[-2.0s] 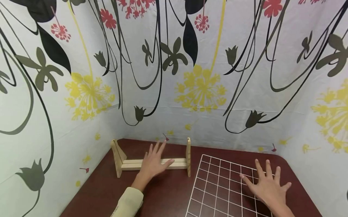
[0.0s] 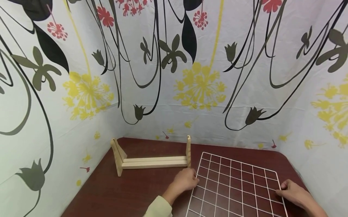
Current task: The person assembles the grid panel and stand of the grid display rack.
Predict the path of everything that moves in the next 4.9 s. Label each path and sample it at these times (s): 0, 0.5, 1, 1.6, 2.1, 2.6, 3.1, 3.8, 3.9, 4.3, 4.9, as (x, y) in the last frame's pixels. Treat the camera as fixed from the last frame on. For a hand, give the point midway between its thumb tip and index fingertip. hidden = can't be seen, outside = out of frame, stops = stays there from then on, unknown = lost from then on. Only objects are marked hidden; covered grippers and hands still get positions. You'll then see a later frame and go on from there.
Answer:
white wire grid panel: (236, 192) (237, 194) (238, 195) (239, 195) (242, 191) (242, 188) (241, 187) (239, 178) (238, 176) (234, 170) (225, 153)
left hand: (200, 180) (200, 180) (202, 178) (204, 180) (207, 171) (211, 163) (208, 162) (202, 154) (201, 153) (196, 147) (183, 134)
right hand: (284, 191) (283, 195) (284, 194) (286, 192) (291, 193) (291, 194) (288, 191) (294, 175) (293, 173) (292, 163) (289, 142)

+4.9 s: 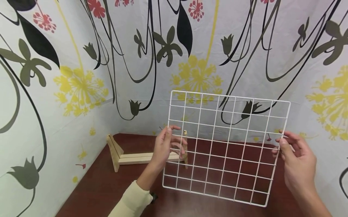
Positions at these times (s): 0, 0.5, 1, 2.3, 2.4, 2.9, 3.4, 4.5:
white wire grid panel: (221, 148) (210, 137) (208, 138) (210, 137) (209, 137) (208, 138) (210, 139) (212, 144)
left hand: (179, 129) (167, 124) (165, 126) (166, 129) (165, 130) (164, 131) (166, 133) (165, 137)
right hand: (284, 136) (278, 129) (276, 131) (225, 142) (218, 142) (202, 127) (200, 120) (207, 124)

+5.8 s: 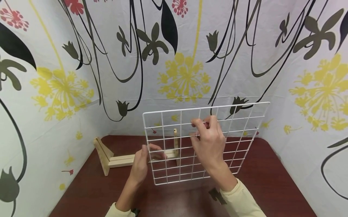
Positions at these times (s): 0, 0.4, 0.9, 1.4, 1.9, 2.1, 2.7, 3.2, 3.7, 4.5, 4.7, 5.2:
white wire grid panel: (201, 147) (201, 147) (205, 150) (208, 149) (208, 148) (209, 148) (210, 150) (211, 151) stops
wooden rack stand: (142, 158) (142, 158) (142, 158) (142, 158) (142, 158) (142, 158) (142, 158) (142, 158) (142, 156) (142, 156) (144, 156) (154, 153)
left hand: (155, 148) (153, 147) (123, 146) (95, 143) (80, 134) (80, 134) (93, 139) (102, 142) (103, 143) (104, 144) (106, 143) (118, 139)
right hand: (200, 127) (203, 127) (208, 131) (211, 128) (212, 128) (211, 127) (209, 127) (209, 128) (208, 129) (205, 131) (206, 131) (211, 132)

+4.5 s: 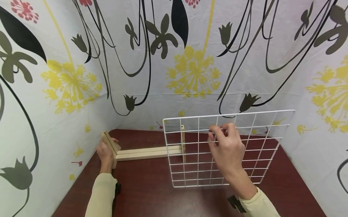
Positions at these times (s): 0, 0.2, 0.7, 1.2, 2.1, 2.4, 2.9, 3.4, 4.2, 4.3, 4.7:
white wire grid panel: (221, 152) (220, 152) (223, 152) (231, 152) (237, 151) (234, 149) (233, 149) (231, 146) (224, 127) (222, 124) (218, 112)
wooden rack stand: (150, 153) (151, 152) (161, 150) (174, 147) (193, 144) (195, 144) (199, 142) stops
left hand: (112, 138) (114, 138) (126, 134) (139, 131) (158, 127) (161, 126) (165, 125) stops
right hand: (215, 130) (216, 130) (221, 131) (231, 132) (236, 131) (235, 129) (233, 129) (229, 127) (223, 106) (221, 103) (220, 92)

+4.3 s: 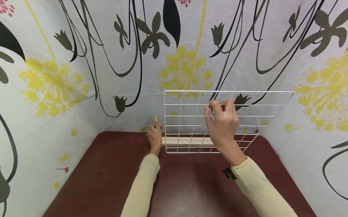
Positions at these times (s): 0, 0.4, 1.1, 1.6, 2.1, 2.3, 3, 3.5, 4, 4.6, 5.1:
white wire grid panel: (215, 125) (212, 113) (205, 98) (205, 98) (203, 90) (203, 89) (200, 87) stops
left hand: (160, 125) (159, 125) (159, 125) (159, 124) (159, 125) (159, 125) (160, 125) (160, 125) (154, 107) (155, 60) (157, 57)
right hand: (215, 104) (214, 93) (206, 78) (206, 76) (200, 66) (200, 64) (193, 64) (191, 66) (191, 67) (190, 67) (199, 66)

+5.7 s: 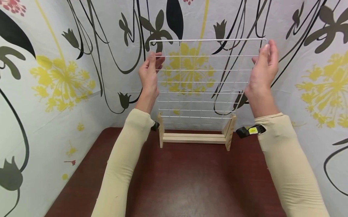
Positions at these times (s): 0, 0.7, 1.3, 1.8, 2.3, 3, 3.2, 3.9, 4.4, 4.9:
white wire grid panel: (201, 82) (201, 82) (201, 86) (201, 87) (201, 87) (200, 96) (200, 98) (199, 104) (198, 108) (199, 108)
left hand: (160, 53) (161, 54) (162, 58) (161, 62) (161, 61) (163, 69) (165, 72) (165, 81) (165, 87) (165, 89)
right hand: (271, 42) (263, 44) (261, 50) (260, 52) (257, 52) (254, 64) (253, 68) (250, 77) (246, 82) (245, 84)

